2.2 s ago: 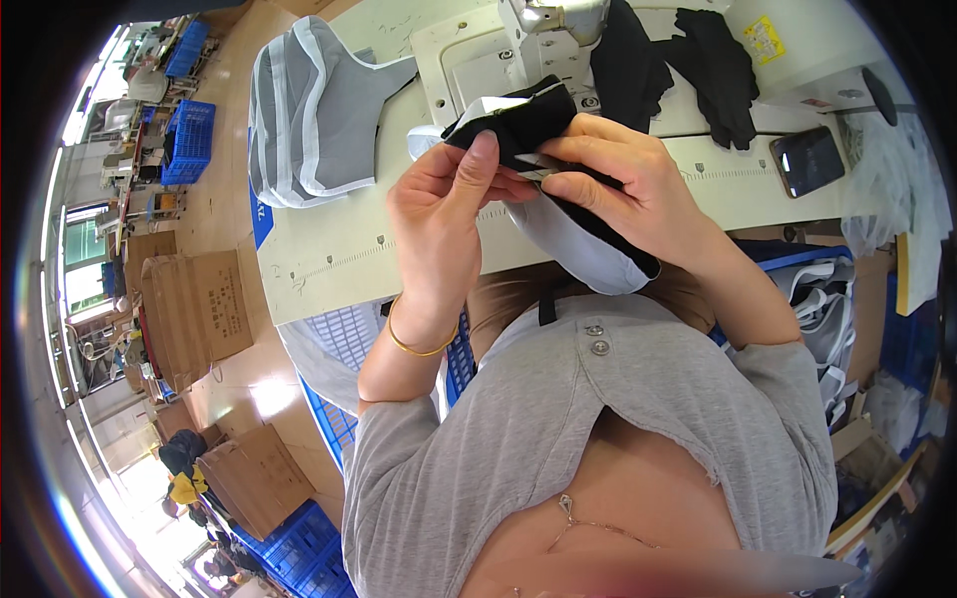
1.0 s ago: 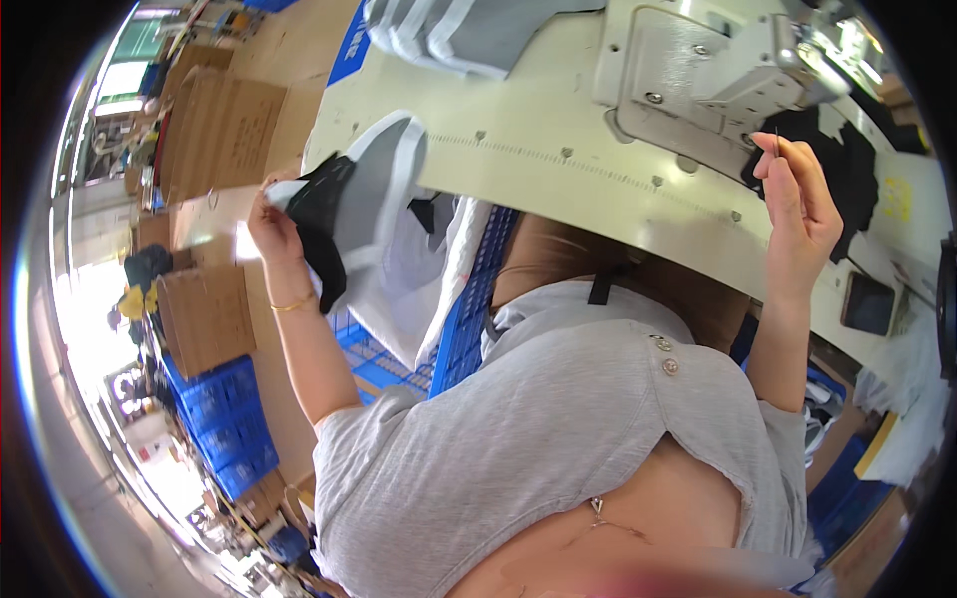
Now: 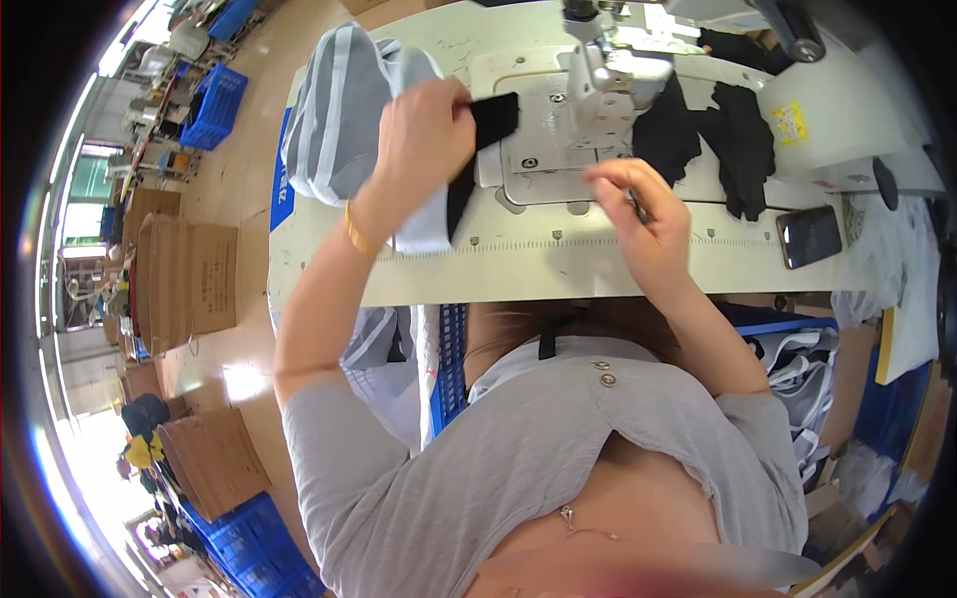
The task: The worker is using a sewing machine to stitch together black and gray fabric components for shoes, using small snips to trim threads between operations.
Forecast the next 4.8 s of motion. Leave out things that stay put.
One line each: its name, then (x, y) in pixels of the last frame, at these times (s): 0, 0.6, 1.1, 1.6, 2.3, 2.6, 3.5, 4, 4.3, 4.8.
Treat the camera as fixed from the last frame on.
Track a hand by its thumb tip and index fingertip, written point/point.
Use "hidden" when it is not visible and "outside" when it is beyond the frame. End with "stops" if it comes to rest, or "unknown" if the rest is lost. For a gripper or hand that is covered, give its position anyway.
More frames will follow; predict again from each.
small metal thread snips: (637, 203) (610, 245) (670, 233) (749, 220) (634, 208) (642, 222) (652, 159) (650, 113) (645, 96) (644, 101)
gray and black shoe upper with white trim: (446, 179) (551, 277) (566, 276) (576, 258) (606, 289) (600, 288) (578, 237) (575, 211) (571, 202) (568, 195)
small black fabric piece: (742, 147) (742, 147) (737, 111) (687, 238) (602, 250) (595, 248) (563, 146) (564, 108) (558, 94) (558, 93)
left hand: (456, 109)/(461, 101) (502, 213)/(519, 192) (551, 209)/(542, 221) (543, 182)/(547, 186) (573, 204)/(582, 191) (566, 199)/(576, 189) (571, 91)/(567, 85) (566, 58)/(575, 50) (560, 45)/(566, 44) (556, 50)/(557, 42)
right hand: (585, 200)/(590, 182) (571, 251)/(569, 238) (735, 136)/(738, 133) (708, 233)/(704, 215) (610, 224)/(617, 218) (615, 229)/(628, 212) (614, 153)/(614, 155) (622, 113)/(615, 131) (617, 99)/(607, 121) (616, 98)/(609, 120)

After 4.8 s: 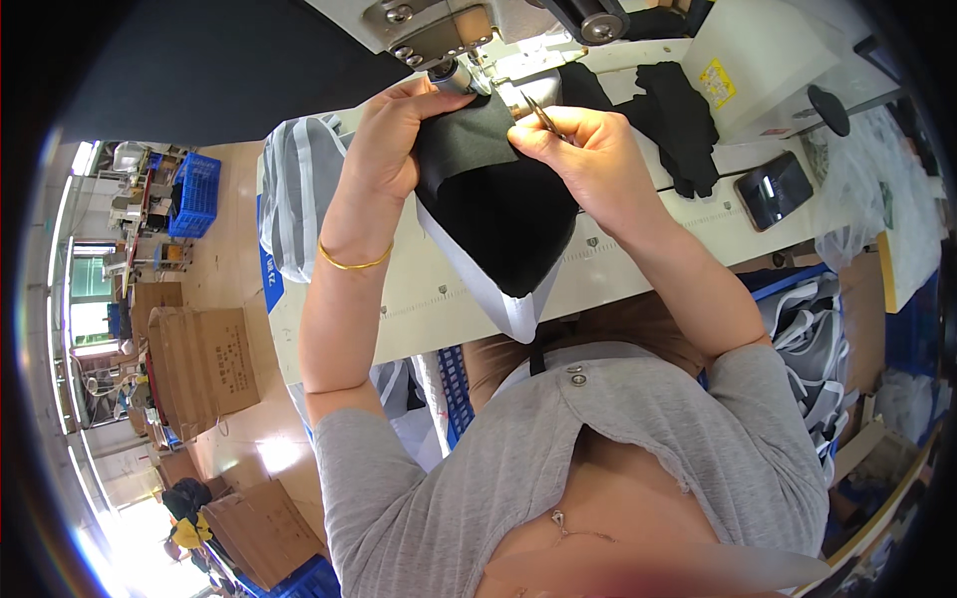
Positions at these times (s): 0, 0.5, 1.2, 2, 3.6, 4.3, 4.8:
small metal thread snips: (547, 121) (543, 116) (550, 122) (563, 173) (543, 114) (509, 206) (639, 215)
gray and black shoe upper with white trim: (502, 232) (501, 225) (525, 245) (517, 253) (499, 207) (462, 254) (491, 304)
small black fabric piece: (467, 141) (465, 140) (480, 113) (475, 117) (436, 89) (435, 161) (554, 262)
left hand: (458, 98)/(456, 90) (459, 95)/(456, 84) (487, 161)/(486, 133) (498, 166)/(509, 144) (465, 132)/(474, 108) (433, 195)/(426, 157) (466, 264)/(484, 231)
right hand: (518, 129)/(521, 151) (517, 126)/(523, 150) (516, 129)/(516, 142) (541, 193)/(534, 193) (526, 132)/(538, 142) (509, 198)/(503, 144) (591, 203)/(598, 174)

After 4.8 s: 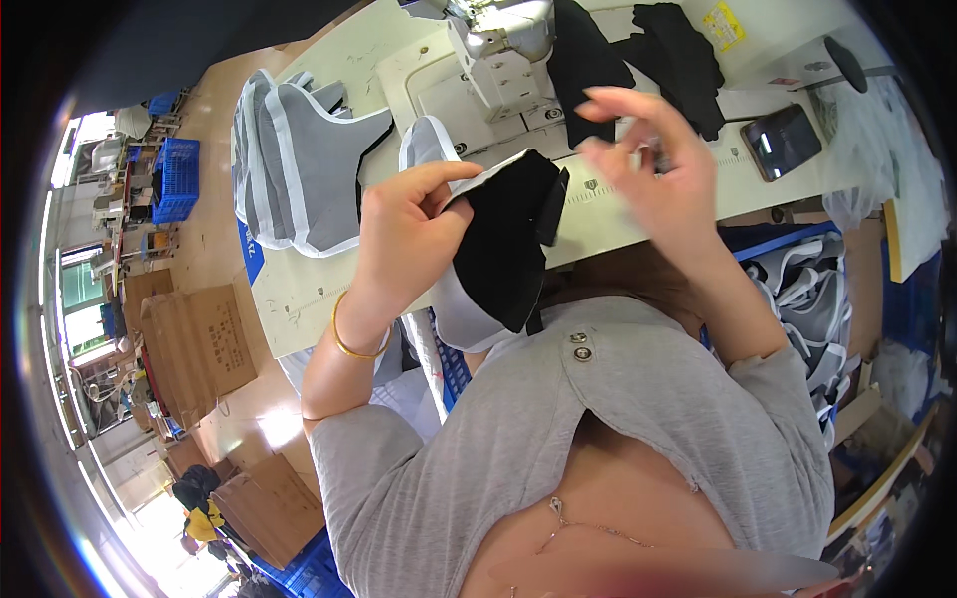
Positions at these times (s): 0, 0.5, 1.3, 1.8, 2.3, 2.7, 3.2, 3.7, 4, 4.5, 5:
small metal thread snips: (646, 152) (566, 182) (563, 166) (562, 134) (580, 131) (583, 128) (574, 127) (575, 70) (576, 64) (573, 68) (554, 63)
gray and black shoe upper with white trim: (481, 254) (492, 229) (491, 241) (489, 253) (491, 249) (489, 251) (411, 212) (399, 104) (403, 93) (393, 93) (366, 84)
small black fabric piece: (550, 206) (560, 256) (548, 239) (522, 216) (523, 210) (524, 210) (486, 189) (474, 99) (477, 95) (470, 104) (442, 97)
left hand: (452, 212)/(471, 175) (469, 204)/(474, 197) (475, 181)/(479, 179) (457, 179)/(483, 181) (471, 190)/(468, 182) (473, 195)/(470, 188) (433, 153)/(439, 139) (425, 4)/outside outside outside (180, 70)/(166, 69)
right hand: (591, 139)/(598, 108) (532, 194)/(545, 198) (531, 192)/(537, 178) (517, 162)/(524, 156) (539, 156)/(546, 156) (539, 156)/(552, 162) (532, 157)/(529, 149) (517, 78)/(513, 80) (519, 75)/(513, 79) (517, 77)/(513, 80) (500, 78)/(500, 86)

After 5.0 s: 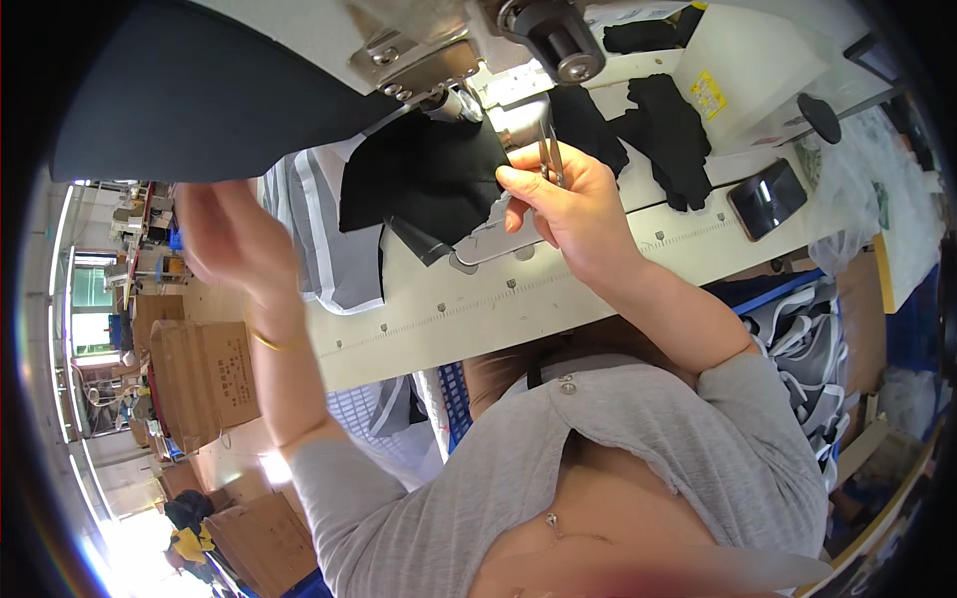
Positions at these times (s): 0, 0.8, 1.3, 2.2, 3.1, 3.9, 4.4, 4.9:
small metal thread snips: (550, 157) (546, 157) (537, 159) (538, 158) (515, 196) (534, 223) (646, 192) (559, 235)
gray and black shoe upper with white trim: (392, 172) (370, 153) (365, 141) (366, 143) (407, 157) (527, 288) (524, 297) (522, 320)
small black fabric piece: (456, 187) (464, 137) hidden hidden (442, 150) (496, 229) (491, 214) (495, 228)
left hand: (234, 140)/(218, 132) (473, 180)/(479, 154) (458, 161)/(468, 131) (458, 159)/(465, 124) (403, 109)/(384, 105) (481, 254)/(453, 199) (478, 264)/(484, 254) (480, 272)/(482, 257)
right hand: (504, 172)/(505, 178) (509, 172)/(483, 155) (508, 176)/(475, 144) (508, 176)/(476, 139) (495, 198)/(458, 187) (510, 262)/(517, 247) (576, 169)/(577, 158) (513, 273)/(531, 266)

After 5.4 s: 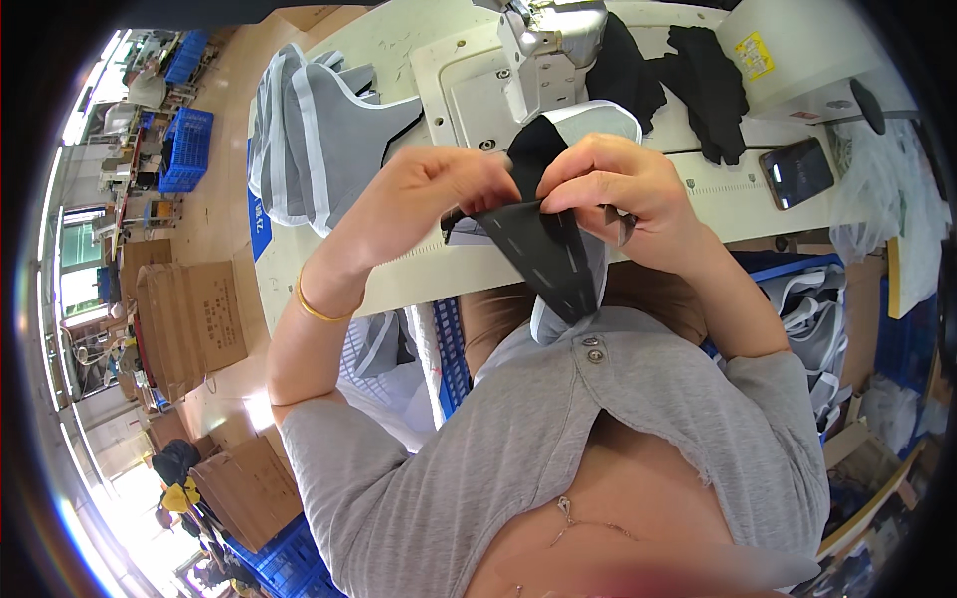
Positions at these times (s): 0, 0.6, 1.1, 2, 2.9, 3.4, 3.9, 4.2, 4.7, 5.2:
small metal thread snips: (618, 221) (615, 192) (590, 195) (604, 195) (622, 74) (622, 72) (607, 82) (603, 90) (606, 76) (611, 60)
gray and black shoe upper with white trim: (576, 262) (566, 246) (558, 253) (547, 236) (500, 169) (497, 166) (487, 162) (511, 146) (547, 152) (543, 137)
small black fabric piece: (544, 251) (522, 221) (521, 228) (519, 194) (501, 85) (501, 82) (496, 76) (502, 68) (497, 53) (470, 43)
left hand: (491, 193)/(516, 181) (497, 196)/(492, 187) (506, 199)/(503, 184) (501, 150)/(506, 140) (491, 26)/(489, 9) (474, 34)/(469, 12) (486, 19)/outside (457, 100)/(464, 46) (527, 130)/(534, 80) (520, 98)/(520, 55)
right hand: (573, 213)/(558, 207) (569, 192)/(556, 171) (553, 209)/(550, 184) (562, 196)/(558, 171) (570, 66)/(568, 91) (569, 62)/(571, 92) (557, 78)/(552, 93) (549, 83)/(548, 95) (557, 73)/(542, 90) (558, 54)/(543, 70)

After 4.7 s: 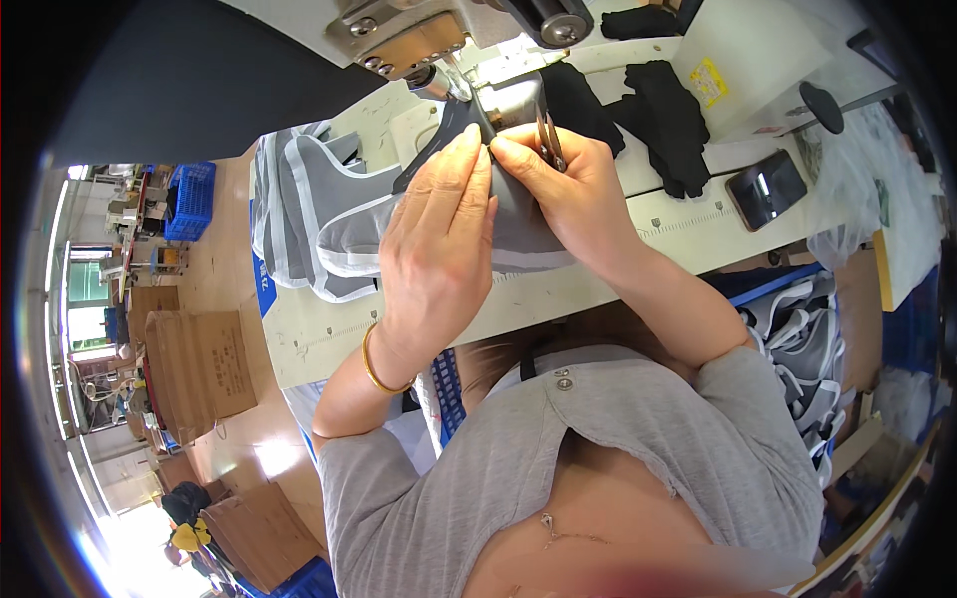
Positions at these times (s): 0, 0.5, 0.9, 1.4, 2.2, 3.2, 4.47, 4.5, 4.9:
small metal thread snips: (549, 141) (551, 125) (563, 127) (558, 140) (554, 118) (540, 248) (576, 251) (577, 258) (576, 272)
gray and black shoe upper with white trim: (501, 221) (496, 208) (497, 203) (500, 204) (498, 199) (435, 225) (468, 314) (464, 319) (467, 331)
small black fabric piece: (449, 135) (425, 128) hidden hidden hidden hidden (523, 245) (523, 271) (516, 303)
left hand: (482, 202)/(481, 157) (474, 173)/(469, 134) (461, 147)/(469, 114) (471, 123)/(472, 112) (462, 148)/(470, 110) (425, 261)/(432, 261) (495, 266)/(503, 257) (488, 266)/(499, 257) (505, 281)/(507, 276)
right hand: (502, 146)/(494, 162) (501, 128)/(492, 144) (508, 138)/(515, 147) (507, 151)/(513, 164) (504, 128)/(505, 141) (506, 275)/(496, 244) (542, 269)/(530, 262) (546, 277)/(528, 269) (548, 282)/(519, 262)

